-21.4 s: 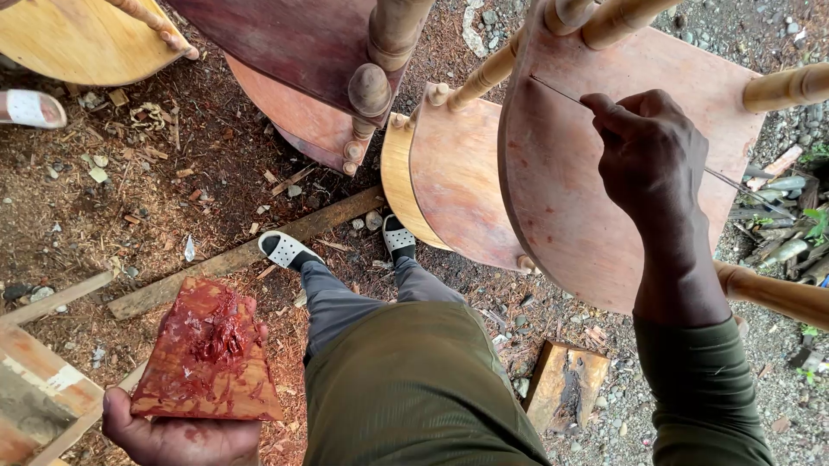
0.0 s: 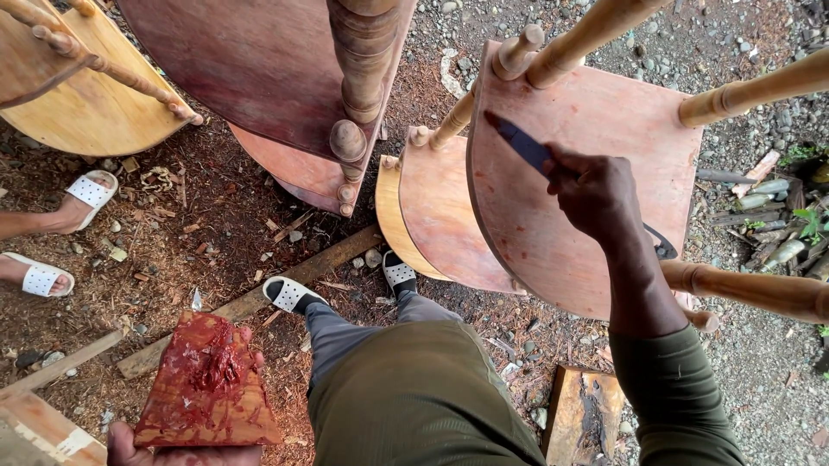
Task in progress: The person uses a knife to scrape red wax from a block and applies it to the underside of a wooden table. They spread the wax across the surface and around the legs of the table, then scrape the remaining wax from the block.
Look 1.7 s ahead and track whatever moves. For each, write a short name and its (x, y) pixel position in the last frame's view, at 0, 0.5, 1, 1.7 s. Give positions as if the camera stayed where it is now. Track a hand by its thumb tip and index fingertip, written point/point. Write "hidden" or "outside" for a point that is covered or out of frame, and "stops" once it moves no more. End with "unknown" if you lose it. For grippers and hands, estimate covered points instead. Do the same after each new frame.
knife with pointed steel blade: (534, 153) (597, 154) (622, 178) (642, 224)
wooden block with red wax: hidden hidden (222, 394) (309, 379)
right hand: (548, 170)/(552, 153) (613, 176)/(613, 158) (623, 213)/(616, 204) (647, 253)/(636, 226)

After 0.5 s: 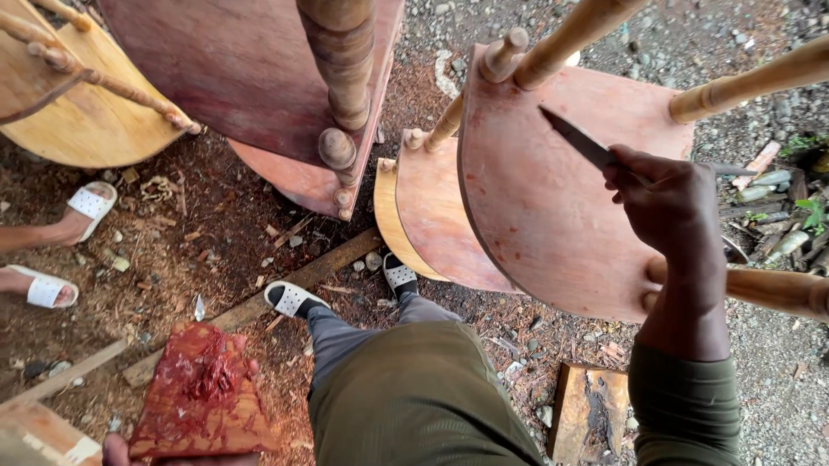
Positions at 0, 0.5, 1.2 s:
knife with pointed steel blade: (591, 150) (615, 174) (638, 219)
wooden block with red wax: hidden (221, 400) (307, 383)
right hand: (607, 171)/(607, 153) (616, 209)/(610, 200) (643, 248)/(632, 221)

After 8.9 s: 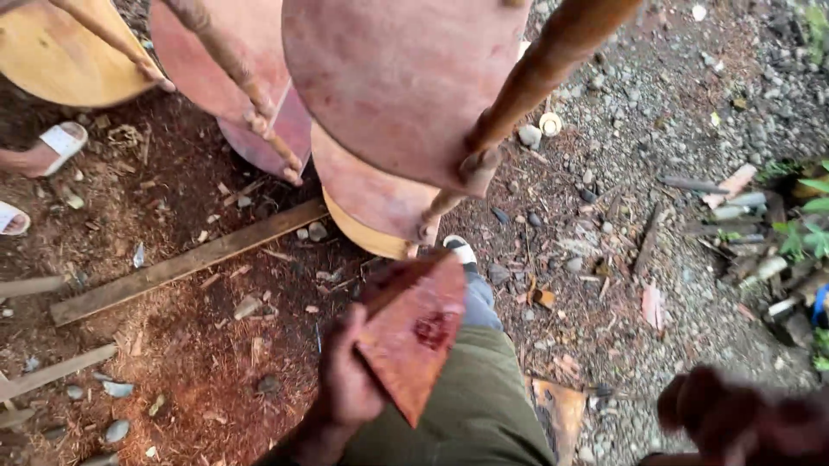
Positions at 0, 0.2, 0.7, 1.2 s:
knife with pointed steel blade: hidden (817, 215) (754, 153) (713, 157)
wooden block with red wax: (414, 331) (578, 251) (642, 148) (643, 128)
left hand: (356, 307)/(408, 267) (535, 221)/(561, 194) (589, 113)/(614, 104) (592, 99)/(607, 83)

